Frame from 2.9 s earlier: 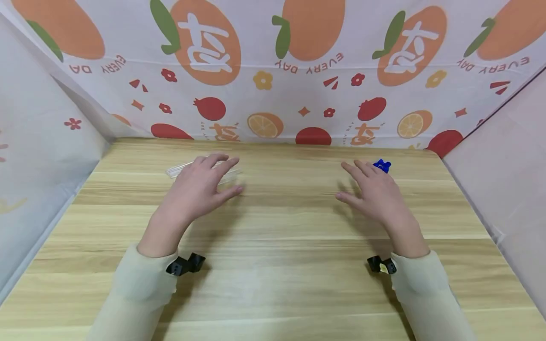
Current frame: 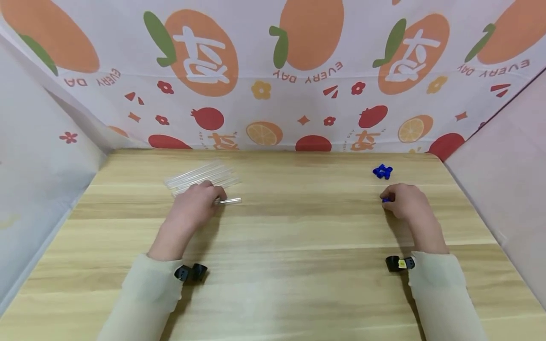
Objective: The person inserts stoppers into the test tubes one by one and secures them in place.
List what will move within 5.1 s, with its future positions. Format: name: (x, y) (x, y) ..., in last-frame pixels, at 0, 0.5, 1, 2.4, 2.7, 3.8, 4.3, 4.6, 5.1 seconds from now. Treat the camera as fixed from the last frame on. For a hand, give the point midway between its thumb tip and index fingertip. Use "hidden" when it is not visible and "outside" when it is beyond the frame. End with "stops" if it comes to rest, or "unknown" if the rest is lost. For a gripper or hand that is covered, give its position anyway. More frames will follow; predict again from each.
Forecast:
clear test tube: (212, 203) (210, 207) (218, 205) (268, 231) stops
blue stopper: (386, 200) (377, 196) hidden (291, 189) (289, 189) stops
left hand: (206, 203) (201, 208) (222, 205) (265, 219) stops
right hand: (368, 200) (354, 199) (334, 191) (279, 184) (277, 186) (276, 187) stops

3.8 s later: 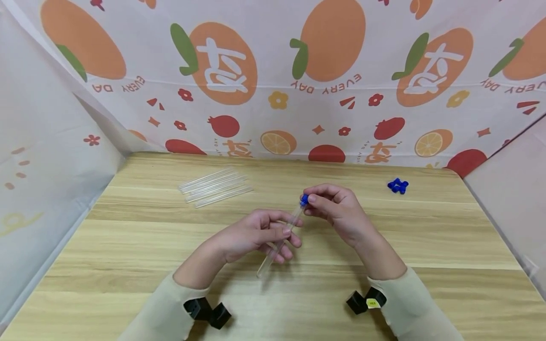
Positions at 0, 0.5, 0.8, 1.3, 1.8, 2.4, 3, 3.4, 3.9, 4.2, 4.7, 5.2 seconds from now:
clear test tube: (281, 240) (280, 239) (279, 239) (281, 240) (281, 243) (279, 244) (285, 242) (288, 239) (288, 239) (280, 222) (281, 221) (280, 227)
blue stopper: (305, 200) (304, 200) (304, 200) (304, 202) (305, 204) (304, 207) (305, 203) (306, 199) (304, 196) (287, 180) (284, 183) (283, 192)
left hand: (284, 229) (283, 227) (283, 226) (284, 228) (285, 230) (285, 233) (288, 224) (287, 230) (285, 228) (275, 210) (269, 213) (267, 217)
right hand: (292, 196) (292, 197) (292, 197) (293, 199) (294, 203) (294, 208) (294, 202) (293, 194) (289, 194) (286, 194) (275, 213) (273, 215)

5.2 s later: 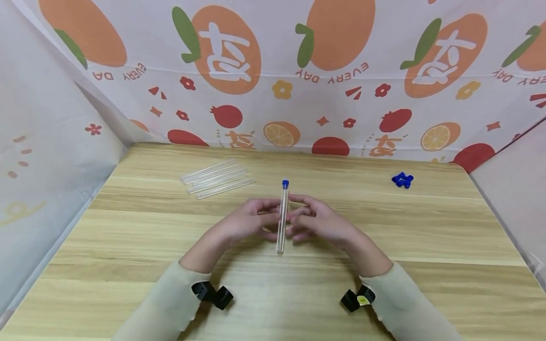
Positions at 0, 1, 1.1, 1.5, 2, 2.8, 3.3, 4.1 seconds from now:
clear test tube: (282, 220) (281, 228) (281, 228) (281, 223) (276, 224) (272, 228) stops
blue stopper: (286, 185) (284, 193) (284, 193) (283, 193) (279, 193) stops
left hand: (270, 210) (268, 216) (268, 216) (267, 213) (262, 209) (214, 180) (203, 185) (203, 195)
right hand: (275, 208) (273, 213) (273, 213) (273, 212) (280, 205) (361, 175) (377, 180) (375, 191)

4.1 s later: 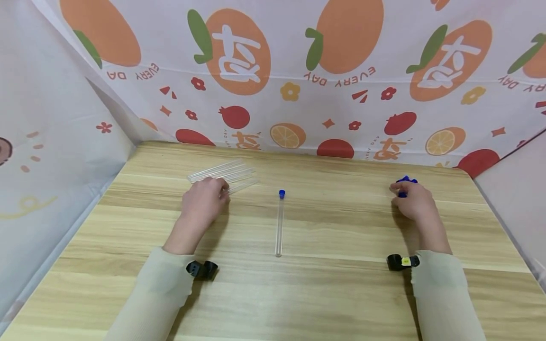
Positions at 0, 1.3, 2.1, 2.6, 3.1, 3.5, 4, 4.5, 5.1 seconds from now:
clear test tube: (232, 191) (248, 183) (273, 188) (277, 195) (283, 198) (287, 203) (293, 209) (298, 216) (302, 222)
blue stopper: (402, 194) hidden hidden hidden hidden (335, 195) (332, 194) stops
left hand: (210, 192) (233, 185) (259, 194) (267, 198) (273, 201) (278, 206) (283, 211) (286, 218) (290, 222)
right hand: (379, 194) (347, 187) (332, 188) (328, 187) (324, 186) (320, 188) (318, 189) stops

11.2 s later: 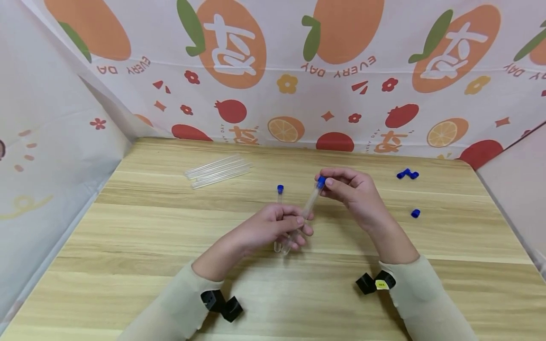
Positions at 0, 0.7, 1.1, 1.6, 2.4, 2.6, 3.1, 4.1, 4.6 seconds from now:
blue stopper: (322, 182) (319, 188) (318, 185) (304, 176) (298, 185) (299, 188) stops
left hand: (295, 220) (296, 224) (296, 220) (289, 208) (288, 213) (288, 216) (288, 216) (285, 209) (226, 175)
right hand: (308, 177) (307, 184) (305, 182) (300, 183) (292, 201) (291, 203) (290, 206) (291, 207) (326, 190)

